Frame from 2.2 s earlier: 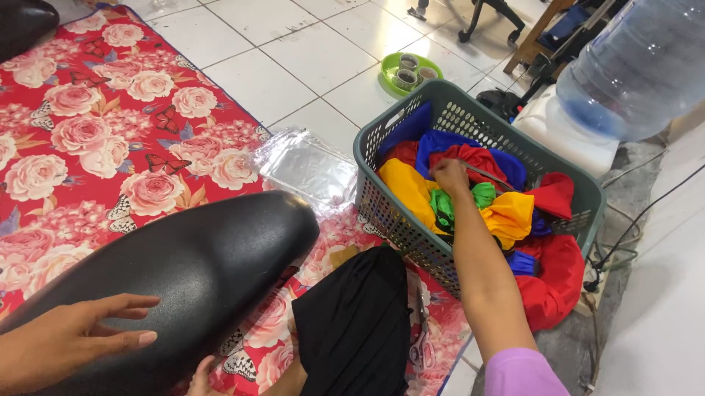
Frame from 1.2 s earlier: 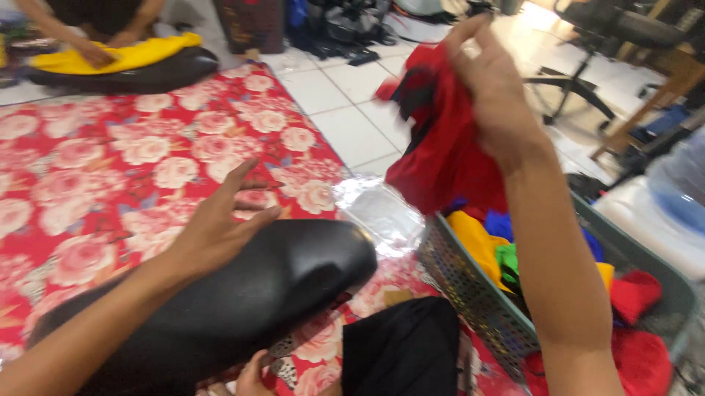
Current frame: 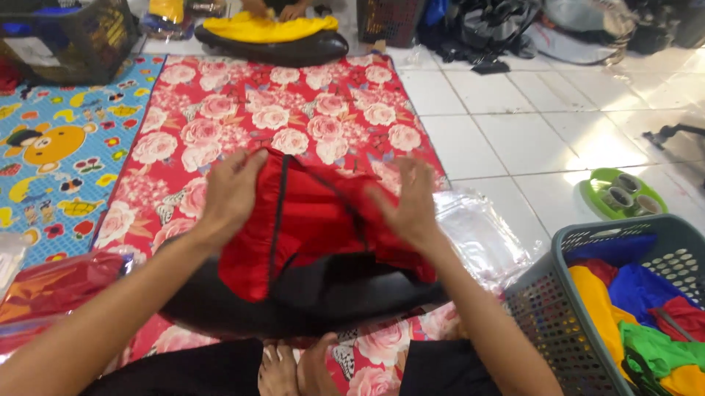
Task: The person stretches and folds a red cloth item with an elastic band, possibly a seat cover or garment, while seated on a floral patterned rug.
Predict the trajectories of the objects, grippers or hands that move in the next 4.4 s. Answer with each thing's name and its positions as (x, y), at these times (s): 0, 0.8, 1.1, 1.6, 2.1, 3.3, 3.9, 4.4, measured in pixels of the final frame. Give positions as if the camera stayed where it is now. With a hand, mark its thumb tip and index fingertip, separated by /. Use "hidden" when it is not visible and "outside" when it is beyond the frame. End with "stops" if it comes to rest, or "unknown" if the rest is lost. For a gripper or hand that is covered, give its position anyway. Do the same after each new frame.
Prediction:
red seat cover with black elastic trim: (314, 218) (292, 246) (307, 254) (328, 248) (348, 250) (335, 298) (338, 291) (331, 265)
left hand: (267, 155)/(268, 170) (179, 239)/(169, 204) (200, 248)/(196, 237) (304, 252)/(294, 247) (327, 277)/(325, 273) (308, 256)/(304, 240) (306, 271)/(315, 248) (250, 234)/(250, 227)
right hand: (364, 190)/(389, 162) (427, 236)/(420, 224) (406, 249)/(403, 225) (356, 269)/(346, 256) (349, 253)/(353, 235) (332, 272)/(323, 271) (342, 258)/(338, 253) (381, 240)/(374, 233)

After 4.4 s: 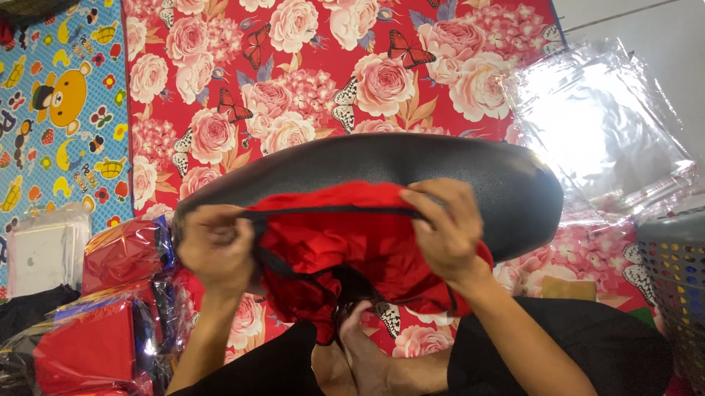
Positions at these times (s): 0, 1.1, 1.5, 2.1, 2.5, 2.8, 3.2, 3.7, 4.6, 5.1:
red seat cover with black elastic trim: (347, 244) (373, 212) (367, 217) (373, 212) (373, 212) (373, 213) (369, 214) (374, 213) (376, 210) (377, 216)
left hand: (245, 214)/(237, 212) (311, 246)/(312, 242) (344, 259)/(333, 245) (325, 243)/(327, 242) (317, 244)/(318, 241) (302, 238)/(300, 240) (282, 235)/(281, 234) (297, 248)/(298, 249) (305, 242)/(301, 241) (292, 231)/(290, 240)
right hand: (419, 192)/(400, 192) (367, 223)/(357, 228) (357, 241)/(353, 246) (361, 227)/(367, 239) (380, 223)/(372, 231) (381, 222)/(382, 236) (388, 214)/(387, 230) (379, 242)/(375, 226) (378, 215)/(379, 223) (406, 199)/(405, 213)

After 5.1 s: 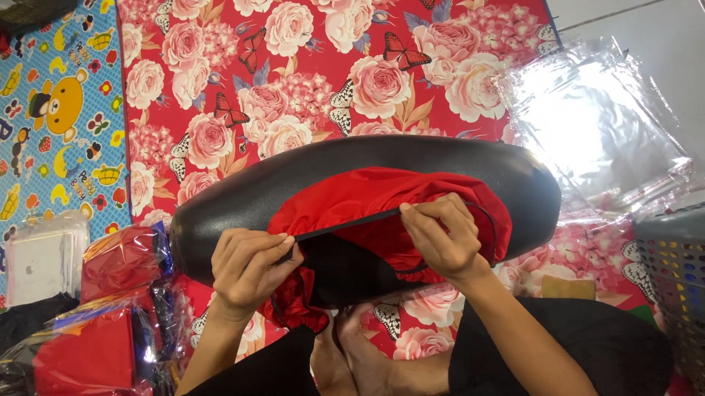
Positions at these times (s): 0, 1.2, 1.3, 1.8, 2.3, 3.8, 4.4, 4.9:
red seat cover with black elastic trim: (377, 215) (380, 223) (381, 222) (384, 217) (376, 215) (363, 226) (362, 222) (367, 218)
left hand: (293, 231)/(291, 240) (300, 244)/(303, 246) (306, 251)/(306, 245) (327, 256)/(323, 213) (344, 224)/(344, 233) (287, 223)/(296, 238) (306, 229)/(306, 235) (354, 261)/(326, 266)
right hand: (405, 197)/(405, 211) (400, 212)/(395, 226) (398, 218)/(391, 230) (405, 211)/(397, 217) (385, 219)/(388, 234) (398, 215)/(395, 232) (400, 208)/(389, 211) (390, 236)/(396, 245)

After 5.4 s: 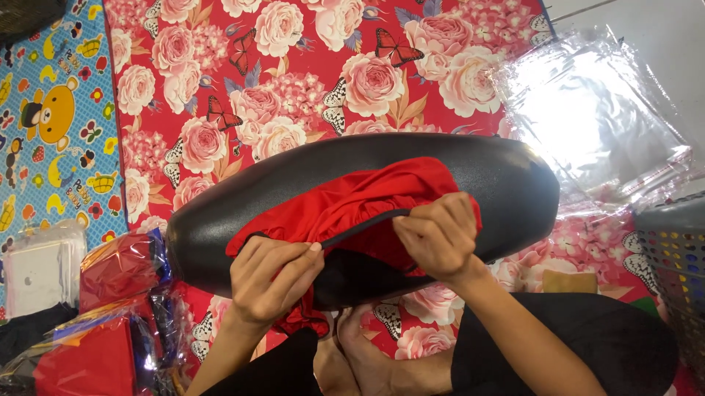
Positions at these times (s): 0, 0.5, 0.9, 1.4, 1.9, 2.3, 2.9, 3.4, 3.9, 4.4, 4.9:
red seat cover with black elastic trim: (352, 218) (354, 218) (354, 222) (349, 222) (342, 225) (341, 222) (341, 218) (345, 225) (344, 223) (342, 232) (341, 229)
left hand: (319, 247)/(316, 250) (309, 244)/(304, 252) (279, 233)/(279, 243) (301, 226)/(312, 223) (290, 226)/(302, 244) (290, 245)/(291, 242) (323, 244)/(327, 241) (280, 242)/(279, 247) (253, 221)/(253, 233) (295, 237)/(302, 244) (313, 251)/(315, 239)
right hand: (401, 208)/(406, 226) (406, 208)/(405, 221) (429, 191)/(430, 203) (382, 211)/(376, 208) (382, 234)/(378, 234) (390, 225)/(395, 230) (376, 234)/(376, 240) (418, 211)/(412, 208) (415, 199)/(408, 198) (390, 217)/(386, 235) (377, 241)/(376, 228)

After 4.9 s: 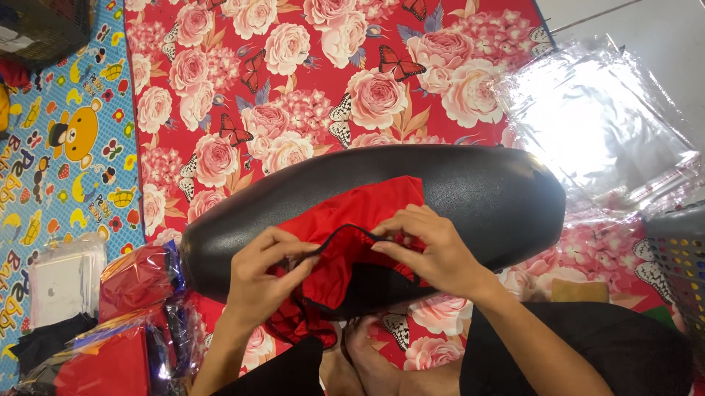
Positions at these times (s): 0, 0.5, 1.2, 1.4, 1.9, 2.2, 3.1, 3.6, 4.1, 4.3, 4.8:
red seat cover with black elastic trim: (342, 236) (344, 230) (349, 226) (349, 227) (343, 230) (338, 235) (346, 229) (340, 233) (367, 244) (365, 258) (356, 257)
left hand: (315, 258)/(317, 246) (349, 277)/(338, 254) (308, 249)/(306, 255) (294, 246)/(293, 251) (294, 233)/(293, 235) (308, 243)/(311, 240) (332, 260)/(330, 238) (318, 239)/(320, 253) (280, 257)/(275, 254) (279, 238)/(279, 247) (249, 231)/(258, 238)
right hand: (377, 247)/(376, 235) (378, 246)/(385, 261) (418, 211)/(415, 218) (421, 207)/(416, 213) (415, 196)/(416, 201) (377, 223)/(372, 217) (389, 231)/(394, 238) (391, 225)/(392, 229) (441, 239)/(432, 240) (411, 218)/(404, 226) (418, 193)/(416, 202)

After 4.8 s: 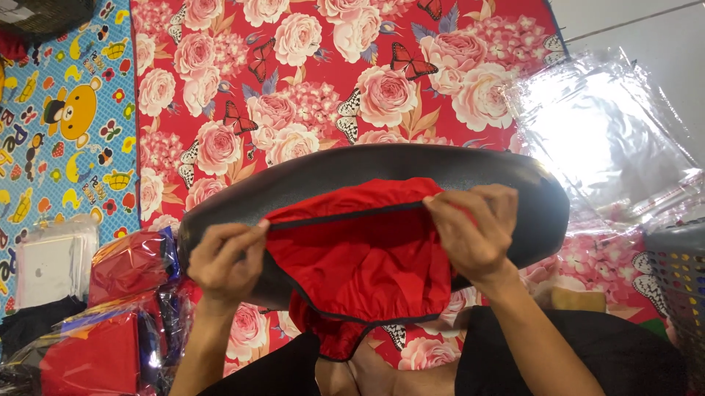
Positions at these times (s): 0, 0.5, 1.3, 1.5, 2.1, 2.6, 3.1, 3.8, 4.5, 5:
red seat cover with black elastic trim: (363, 253) (367, 259) (371, 262) (372, 259) (372, 256) (376, 258) (374, 255) (375, 220) (369, 230) (377, 232)
left hand: (254, 221)/(262, 228) (303, 247)/(306, 235) (307, 239)/(310, 246) (332, 256)/(332, 247) (344, 238)/(349, 233) (334, 230)/(344, 238) (346, 243)/(350, 243) (281, 224)/(284, 241) (269, 221)/(267, 235) (298, 230)/(308, 241)
right hand: (431, 192)/(429, 201) (385, 217)/(375, 214) (395, 222)/(390, 229) (376, 238)/(373, 230) (376, 228)/(374, 228) (377, 234)/(367, 247) (371, 232)/(368, 233) (443, 194)/(430, 201) (444, 173)/(440, 177) (415, 206)/(412, 221)

